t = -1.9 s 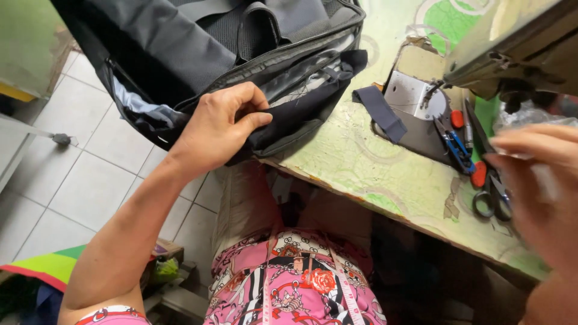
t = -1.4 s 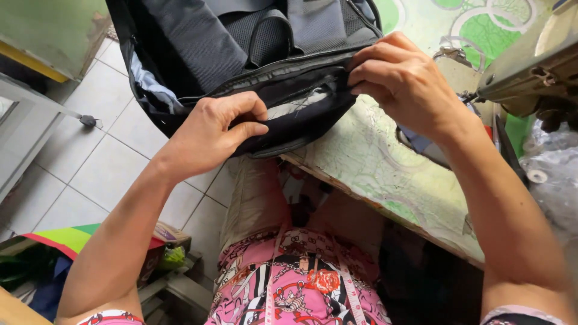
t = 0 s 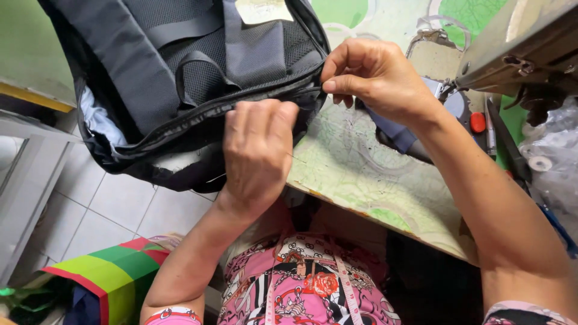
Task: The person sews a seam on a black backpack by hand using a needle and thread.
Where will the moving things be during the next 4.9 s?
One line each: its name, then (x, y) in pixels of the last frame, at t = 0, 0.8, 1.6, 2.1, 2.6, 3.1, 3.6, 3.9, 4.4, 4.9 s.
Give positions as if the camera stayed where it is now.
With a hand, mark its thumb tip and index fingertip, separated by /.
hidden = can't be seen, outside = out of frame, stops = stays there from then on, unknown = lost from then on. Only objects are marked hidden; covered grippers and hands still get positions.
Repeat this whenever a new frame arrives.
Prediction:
left hand: (292, 112)/(290, 108) (297, 102)/(294, 93) (308, 143)/(310, 132) (318, 117)/(302, 116) (301, 130)/(307, 129) (318, 118)/(298, 108) (306, 119)/(312, 104) (301, 125)/(304, 117) (302, 118)/(293, 118) (293, 115)/(303, 115)
right hand: (322, 88)/(327, 80) (328, 96)/(332, 85) (324, 101)/(341, 74) (323, 103)/(328, 87) (320, 93)/(324, 93) (321, 92)/(327, 91) (319, 90)/(324, 89) (318, 89)/(324, 90) (317, 92)/(323, 93) (321, 106)/(331, 87)

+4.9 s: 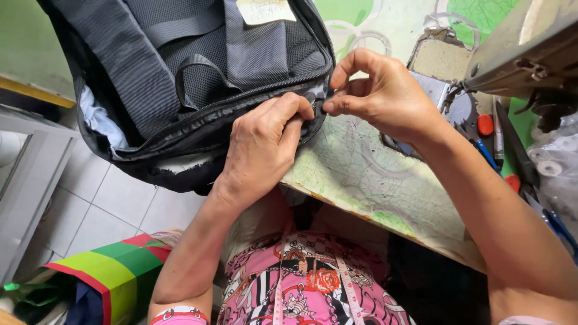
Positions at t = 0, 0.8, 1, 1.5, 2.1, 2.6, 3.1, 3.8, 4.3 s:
needle with black thread: (332, 96) (317, 133) (316, 133) (315, 132) (320, 107) (270, 144) (298, 109) (309, 194) (314, 87)
left hand: (296, 116)/(306, 117) (303, 122)/(301, 113) (304, 126)/(306, 113) (311, 122)/(304, 111) (301, 110)/(285, 101) (292, 99)/(275, 84) (293, 96)/(275, 82) (300, 103)/(281, 89) (300, 117)/(286, 102)
right hand: (325, 107)/(335, 87) (319, 133)/(327, 122) (320, 134)/(329, 121) (320, 133)/(328, 121) (329, 114)/(321, 108) (307, 180)/(273, 144) (302, 122)/(300, 109) (320, 217)/(320, 216) (330, 91)/(317, 85)

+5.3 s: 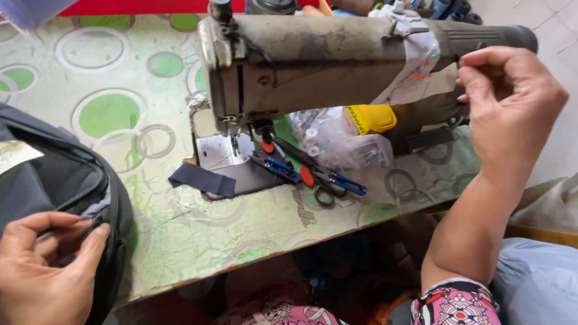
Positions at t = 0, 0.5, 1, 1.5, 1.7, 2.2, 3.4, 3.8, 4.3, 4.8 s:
black backpack: (54, 199) outside outside outside outside outside outside outside outside outside
needle with black thread: (457, 65) (418, 72) (278, 127) (103, 195) (104, 197) (93, 207) (111, 205) (98, 221) (97, 237) (220, 170)
left hand: (102, 222)/(71, 220) (101, 223)/(71, 219) (104, 226)/(79, 215) (103, 225)/(73, 218) (103, 226)/(73, 219) (102, 227)/(74, 218) (105, 235)/(75, 219) (108, 231)/(71, 220) stops
right hand: (473, 64)/(475, 55) (417, 80)/(415, 74) (289, 180)/(280, 184) (138, 165)/(100, 194) (144, 167)/(101, 195) (107, 182)/(96, 202) (120, 200)/(119, 206) (107, 206)/(104, 216) (107, 246)/(103, 242) (218, 142)/(211, 159)

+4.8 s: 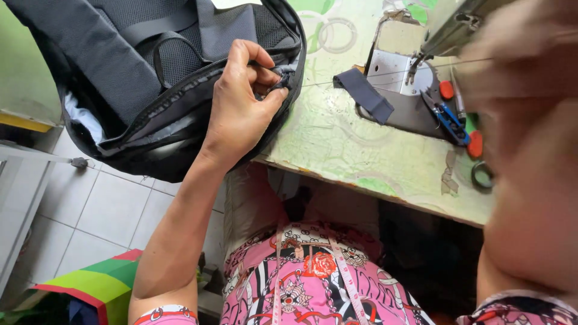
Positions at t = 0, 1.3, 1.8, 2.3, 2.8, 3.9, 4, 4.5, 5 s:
black backpack: (164, 77) (178, 74) (185, 75) (185, 81) (183, 83) (182, 81) (181, 80) (181, 77) (186, 76)
needle with black thread: (465, 61) (296, 91) (299, 93) (297, 95) (298, 96) (298, 99) (299, 99) (300, 92) (302, 92)
left hand: (284, 92)/(267, 68) (262, 105)/(255, 86) (261, 129)/(254, 114) (234, 143)/(220, 126) (232, 104)/(235, 114) (264, 117)/(261, 103) (260, 116)/(265, 102) (270, 106)/(268, 84) (281, 94)/(278, 72)
right hand: (523, 11)/(448, 49) (292, 90)/(289, 81) (292, 90)/(287, 80) (288, 86)/(286, 74) (289, 87)/(288, 78) (295, 93)/(297, 86) (296, 92)/(301, 89) (293, 83)/(294, 74) (293, 84)/(293, 74)

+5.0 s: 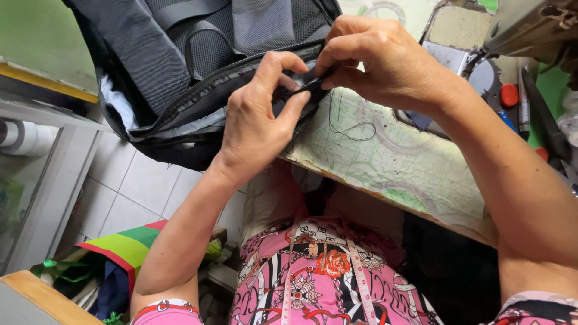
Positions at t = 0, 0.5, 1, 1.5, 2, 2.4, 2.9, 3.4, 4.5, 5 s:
needle with black thread: (331, 92) (330, 94) (329, 93) (328, 94) (364, 40) (359, 42) (328, 71) (312, 62) (326, 75) (320, 81)
left hand: (305, 95)/(304, 71) (287, 99)/(300, 100) (309, 105)/(299, 104) (301, 101)/(307, 88) (305, 97)/(319, 94) (297, 94)/(304, 82) (298, 97)/(303, 83) (295, 97)/(298, 83) (298, 102)/(289, 78) (298, 101)/(286, 81)
right hand: (321, 82)/(322, 72) (320, 82)/(320, 74) (324, 78)/(319, 74) (316, 79)/(315, 74) (383, 35)/(379, 43) (353, 58)/(361, 40) (333, 63)/(334, 70) (314, 64)/(315, 61) (340, 63)/(330, 66) (340, 62)/(322, 73)

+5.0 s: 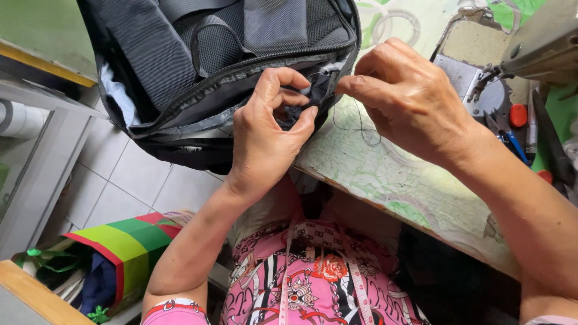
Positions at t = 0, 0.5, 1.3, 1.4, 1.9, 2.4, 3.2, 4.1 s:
black backpack: (221, 72) (220, 75) (214, 78) (215, 78) (213, 79) (211, 81) (210, 81) (205, 84)
needle with black thread: (337, 91) (331, 95) (332, 95) (331, 96) (333, 100) (329, 102) (337, 101) (329, 105)
left hand: (312, 109)/(303, 89) (312, 111)/(306, 96) (312, 116)/(302, 82) (311, 117)/(301, 76) (312, 119)/(308, 79) (306, 114)/(313, 86) (311, 117)/(306, 75) (307, 116)/(306, 82)
right hand: (359, 73)/(340, 84) (354, 80)/(335, 88) (352, 81)/(334, 92) (352, 83)/(335, 92) (352, 90)/(337, 95) (354, 95)/(336, 100) (350, 91)/(346, 102) (339, 101)/(337, 106)

